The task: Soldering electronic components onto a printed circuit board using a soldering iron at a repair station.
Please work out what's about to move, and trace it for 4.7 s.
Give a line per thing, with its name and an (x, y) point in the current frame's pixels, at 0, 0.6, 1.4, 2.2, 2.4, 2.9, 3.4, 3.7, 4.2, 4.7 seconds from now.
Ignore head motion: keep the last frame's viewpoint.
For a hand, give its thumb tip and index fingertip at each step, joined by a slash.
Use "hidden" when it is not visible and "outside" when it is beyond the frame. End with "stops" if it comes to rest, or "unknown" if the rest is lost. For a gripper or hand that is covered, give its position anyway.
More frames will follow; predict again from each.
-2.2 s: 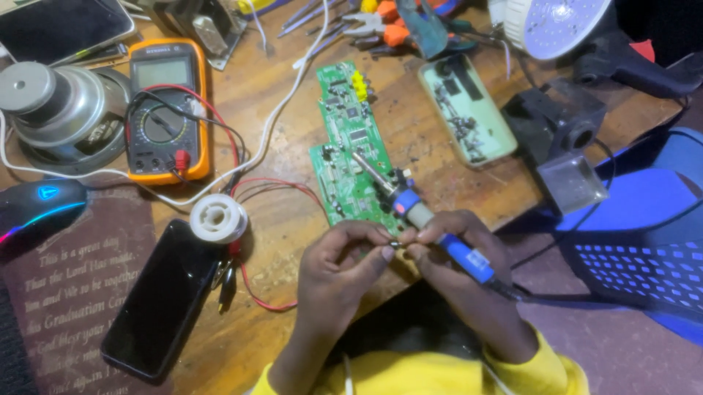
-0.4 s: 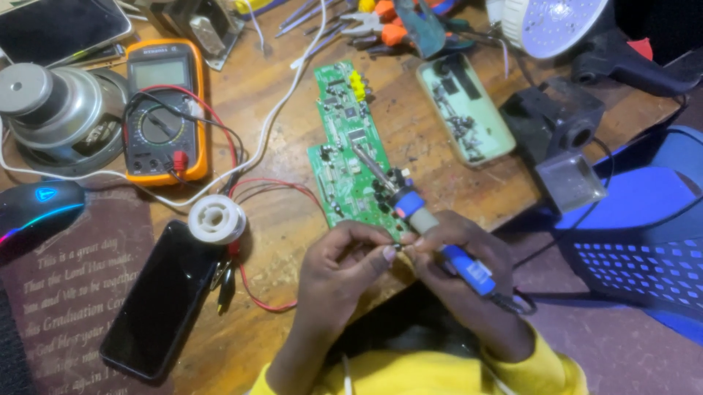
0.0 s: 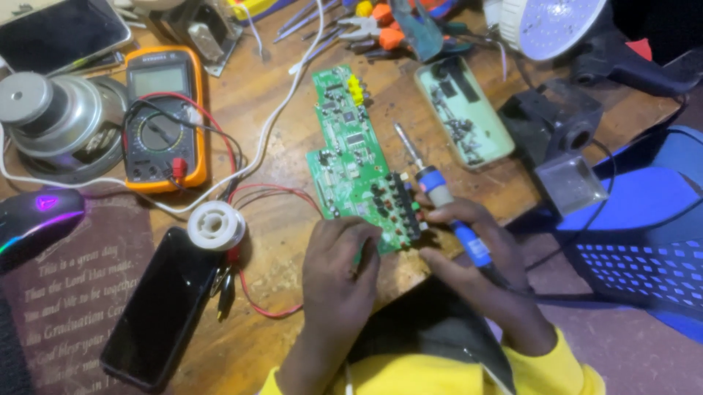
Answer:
green printed circuit board: (354, 161) (357, 159) (356, 157) (356, 153) (354, 152) (351, 144) (352, 147) (352, 148) (350, 154) (322, 151)
blue and grey soldering iron: (442, 199) (433, 199) (432, 202) (429, 195) (429, 196) (428, 196) (429, 194) (429, 188) (423, 182) (370, 186)
left hand: (374, 239)/(378, 233) (377, 228)/(384, 224) (378, 230)/(385, 227) (382, 231)/(383, 224) (381, 229)/(384, 225) (383, 229)/(382, 228) (382, 230)/(379, 221) (383, 243)/(376, 222) (380, 246)/(366, 213) (345, 237)/(330, 225)
right hand: (422, 250)/(435, 217) (409, 241)/(424, 221) (411, 245)/(427, 226) (405, 244)/(427, 217) (403, 246)/(425, 219) (404, 241)/(424, 220) (405, 242)/(427, 216) (400, 239)/(426, 211) (394, 242)/(419, 207) (361, 259)/(358, 221)

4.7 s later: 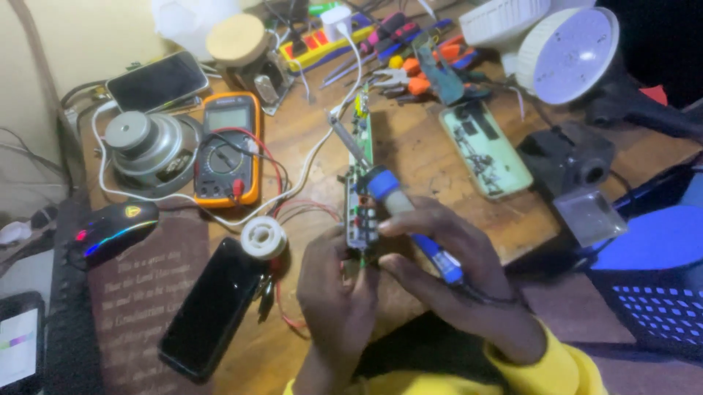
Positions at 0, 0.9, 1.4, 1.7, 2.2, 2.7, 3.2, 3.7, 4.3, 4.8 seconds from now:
green printed circuit board: (360, 176) (356, 193) (347, 199) (346, 197) (343, 199) (346, 199) (347, 199) (349, 196) stops
blue and grey soldering iron: (398, 203) (432, 256) (413, 259) (410, 266) (409, 272) (416, 273) (415, 273) (414, 267) stops
left hand: (374, 249)/(362, 239) (334, 248)/(326, 237) (326, 255)/(321, 231) (325, 255)/(320, 233) (323, 256)/(316, 230) (322, 254)/(318, 230) (323, 253)/(321, 230) stops
right hand: (389, 263)/(387, 231) (458, 258)/(432, 244) (436, 263)/(413, 248) (432, 276)/(410, 255) (430, 288)/(410, 267) (438, 287)/(417, 263) (436, 292)/(417, 265) (437, 282)/(417, 258) stops

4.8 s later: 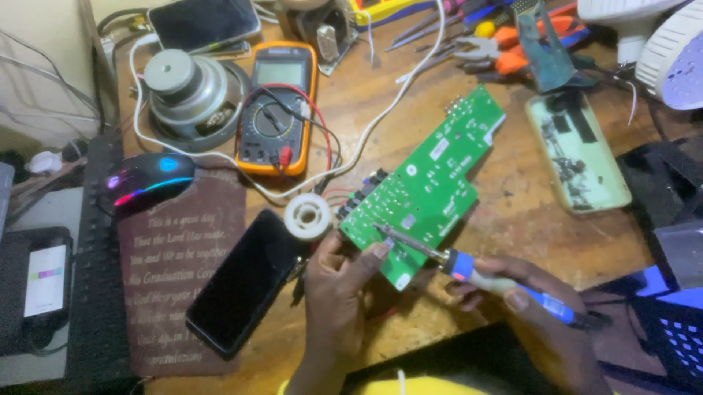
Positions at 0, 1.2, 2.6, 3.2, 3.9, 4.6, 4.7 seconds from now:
right hand: (509, 297)/(483, 266) (512, 296)/(486, 268) (522, 292)/(492, 264) (524, 292)/(491, 261) (513, 296)/(488, 267) (523, 295)/(490, 269) (519, 293)/(493, 269)

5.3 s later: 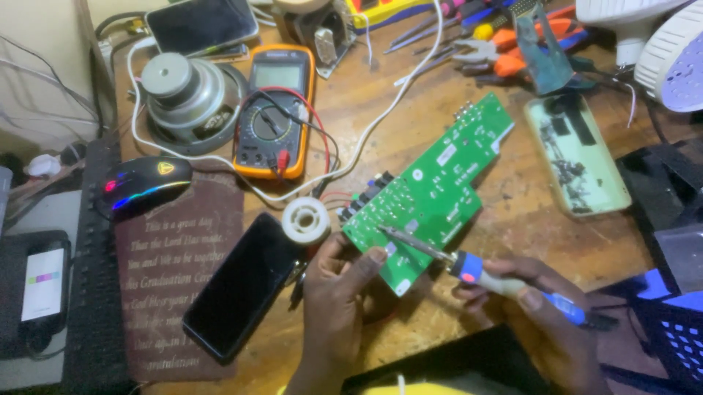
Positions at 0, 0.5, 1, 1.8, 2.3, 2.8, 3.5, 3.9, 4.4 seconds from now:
green printed circuit board: (429, 191) (431, 191) (431, 190) (449, 189) (460, 182) (455, 178) stops
blue and grey soldering iron: (489, 279) (487, 279) (507, 267) (581, 211) (528, 212) (508, 225) (560, 259) (555, 262) (550, 263)
left hand: (383, 251)/(377, 232) (384, 250)/(378, 231) (386, 249)/(380, 233) (379, 228)/(395, 226) (433, 274)/(444, 268) (328, 234)/(313, 198) (399, 233)/(401, 234) (397, 242)/(395, 244) (396, 244)/(398, 242)
right hand: (522, 297)/(489, 267) (519, 296)/(486, 269) (544, 284)/(508, 254) (620, 217)/(589, 195) (506, 243)/(508, 204) (489, 252)/(489, 219) (595, 255)/(561, 249) (591, 255)/(553, 251) (583, 257)/(547, 251)

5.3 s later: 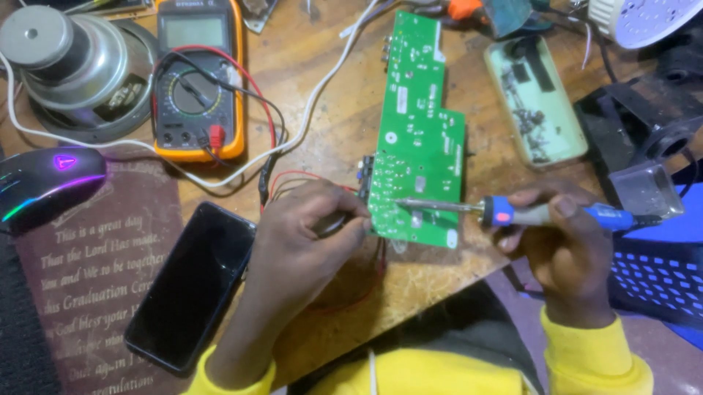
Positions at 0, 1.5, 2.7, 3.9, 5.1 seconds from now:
green printed circuit board: (416, 135) (416, 135) (416, 135) (408, 133) (402, 126)
blue and grey soldering iron: (523, 214) (522, 218) (538, 206) (545, 208) (524, 227)
left hand: (365, 220)/(366, 222) (371, 218)/(373, 217) (372, 206)/(367, 177) (371, 213)/(348, 162) (364, 219)/(344, 168)
right hand: (557, 201)/(518, 201) (553, 204)/(515, 205) (571, 197)/(537, 194) (585, 199)/(547, 194) (552, 228)/(519, 211)

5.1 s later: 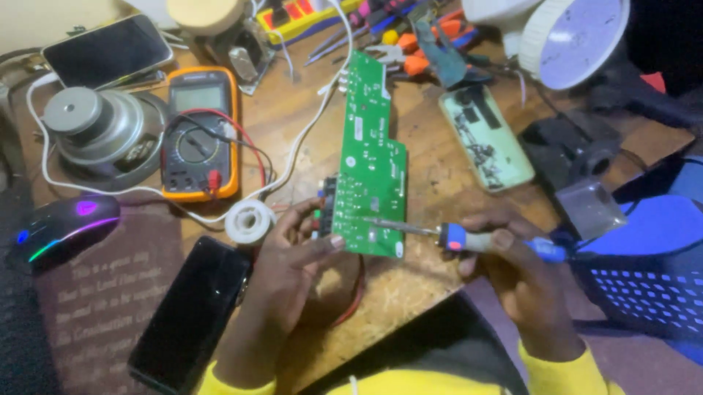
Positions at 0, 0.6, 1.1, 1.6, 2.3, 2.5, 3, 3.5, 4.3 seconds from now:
blue and grey soldering iron: (473, 240) (461, 244) (458, 242) (457, 241) (462, 240) (461, 241) (463, 237) (456, 238) (457, 237)
right hand: (494, 238)/(469, 227) (482, 237)/(458, 230) (478, 235)/(455, 229) (479, 233)/(455, 228) (483, 230)/(460, 227) (481, 234)/(459, 230) (487, 232)/(461, 226) (476, 236)/(453, 229) (476, 237)/(454, 226)

